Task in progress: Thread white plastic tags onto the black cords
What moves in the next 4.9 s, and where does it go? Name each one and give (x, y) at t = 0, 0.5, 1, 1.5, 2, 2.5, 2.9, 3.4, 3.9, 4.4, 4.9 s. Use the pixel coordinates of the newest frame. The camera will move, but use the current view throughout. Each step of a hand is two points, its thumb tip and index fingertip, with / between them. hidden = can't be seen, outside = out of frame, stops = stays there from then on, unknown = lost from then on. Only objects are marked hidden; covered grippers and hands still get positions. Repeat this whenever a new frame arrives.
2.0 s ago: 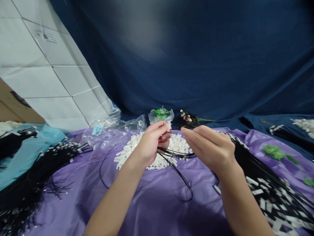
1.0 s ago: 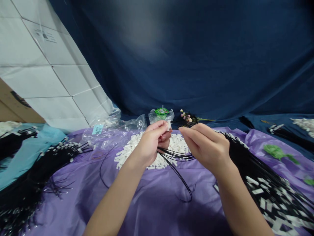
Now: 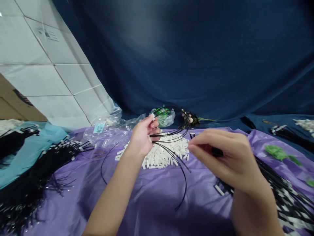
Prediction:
black cord bundle with white connector: (172, 135) (177, 132) (176, 133) (178, 136) (159, 128) (175, 137) (177, 146) (177, 148) (177, 151) (167, 133) (166, 132)
left hand: (155, 115)/(155, 121) (157, 116)/(159, 121) (157, 116)/(158, 121) (159, 116)/(161, 122) (143, 111)/(144, 115) (161, 114)/(158, 124) (169, 120)/(166, 128) (171, 120)/(165, 131) (172, 120)/(167, 131) (150, 113)/(150, 119) (150, 112)/(150, 119)
right hand: (190, 147)/(190, 150) (174, 145)/(171, 147) (169, 148)/(166, 149) (165, 143)/(163, 145) (239, 154)/(233, 166) (254, 113)/(237, 112) (185, 132)/(179, 132) (185, 133)/(181, 133) (181, 133)/(178, 135) (177, 144)/(177, 144) (173, 142)/(171, 144)

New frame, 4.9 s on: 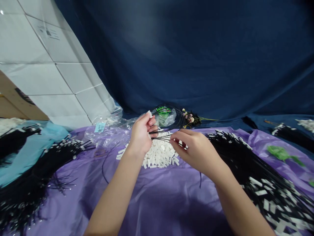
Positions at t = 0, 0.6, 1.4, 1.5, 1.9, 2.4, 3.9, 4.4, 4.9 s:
black cord bundle with white connector: (168, 131) (168, 131) (169, 135) (171, 134) (175, 135) (180, 144) (181, 148) (162, 127) (159, 128)
left hand: (152, 112)/(152, 118) (153, 112)/(153, 118) (158, 113)/(155, 120) (159, 113)/(156, 121) (161, 114)/(157, 123) (171, 117)/(167, 126) (177, 120)/(174, 129) (143, 110)/(143, 114) (140, 108)/(140, 113)
right hand: (175, 141)/(173, 144) (171, 145)/(169, 146) (181, 131)/(174, 133) (189, 126)/(180, 124) (266, 98)/(246, 95) (190, 129)/(189, 130) (183, 129)/(182, 132) (175, 160)/(170, 146) (237, 168)/(231, 179)

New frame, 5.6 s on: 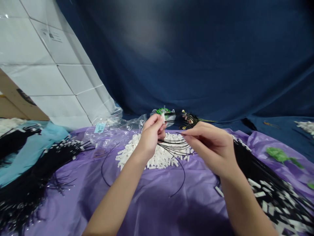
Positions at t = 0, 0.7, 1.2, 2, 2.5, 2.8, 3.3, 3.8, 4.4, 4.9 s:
black cord bundle with white connector: (176, 142) (178, 147) (178, 147) (176, 146) (156, 123) (155, 123) (182, 138) (185, 143) stops
left hand: (166, 115)/(161, 126) (172, 120)/(166, 130) (171, 119)/(166, 129) (171, 119)/(165, 128) (139, 112)/(138, 115) (138, 112)/(138, 115) (168, 117)/(164, 128) (172, 121)/(171, 132) (173, 123)/(173, 134) (174, 124)/(175, 133)
right hand: (187, 137)/(181, 136) (183, 132)/(180, 132) (183, 133)/(180, 132) (181, 131)/(177, 128) (166, 155)/(164, 156) (195, 140)/(193, 137) (198, 139)/(196, 134) (190, 133)/(191, 138) stops

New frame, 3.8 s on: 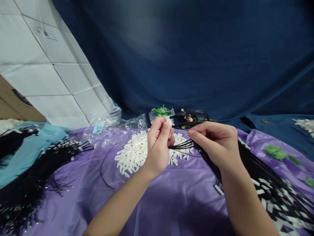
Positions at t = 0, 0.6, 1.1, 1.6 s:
right hand: (189, 132)/(190, 137) (190, 131)/(191, 136) (189, 132)/(189, 138) (188, 132)/(186, 131)

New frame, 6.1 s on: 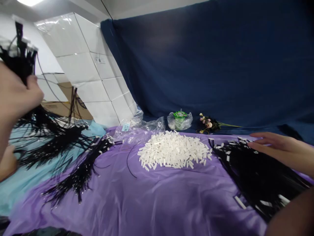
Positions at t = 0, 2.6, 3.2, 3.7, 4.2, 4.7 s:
large bunch of tagged black cords: hidden (41, 135) (40, 135) (82, 159) (109, 175) (103, 177)
small bunch of tagged black cords: hidden (95, 191) (67, 144) hidden hidden hidden
black cord bundle with white connector: hidden (122, 168) (122, 168) (122, 168) (122, 171) (120, 160)

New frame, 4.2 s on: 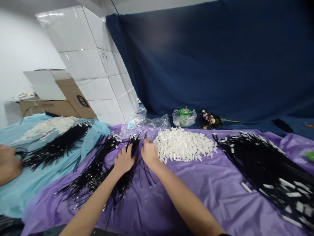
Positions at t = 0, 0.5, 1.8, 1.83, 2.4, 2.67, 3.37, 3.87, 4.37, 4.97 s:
large bunch of tagged black cords: (123, 170) (117, 173) (138, 153) stops
black cord bundle with white connector: (145, 164) (160, 150) (225, 130) (226, 129) (221, 131) (219, 133) (213, 137) (214, 138) (216, 129) (214, 131)
small white plastic tag: hidden hidden hidden hidden hidden (202, 123) (204, 120) (202, 124) (200, 115) (201, 116)
left hand: (134, 155)/(132, 145) (127, 155)/(131, 144) (196, 122)/(195, 122) (196, 122)/(196, 122) (195, 124)/(195, 125) (194, 127)/(196, 128) (197, 119)/(197, 126) (203, 123)/(201, 131) (199, 113)/(199, 121) (199, 114)/(198, 123)
right hand: (144, 146)/(144, 142) (157, 138)/(155, 132) (202, 142)/(203, 141) (201, 142)/(202, 142) (203, 130)/(202, 131) (207, 125)/(201, 124) (205, 119)/(204, 121) (200, 129)/(204, 124) (199, 130)/(198, 132) (201, 132)/(200, 134)

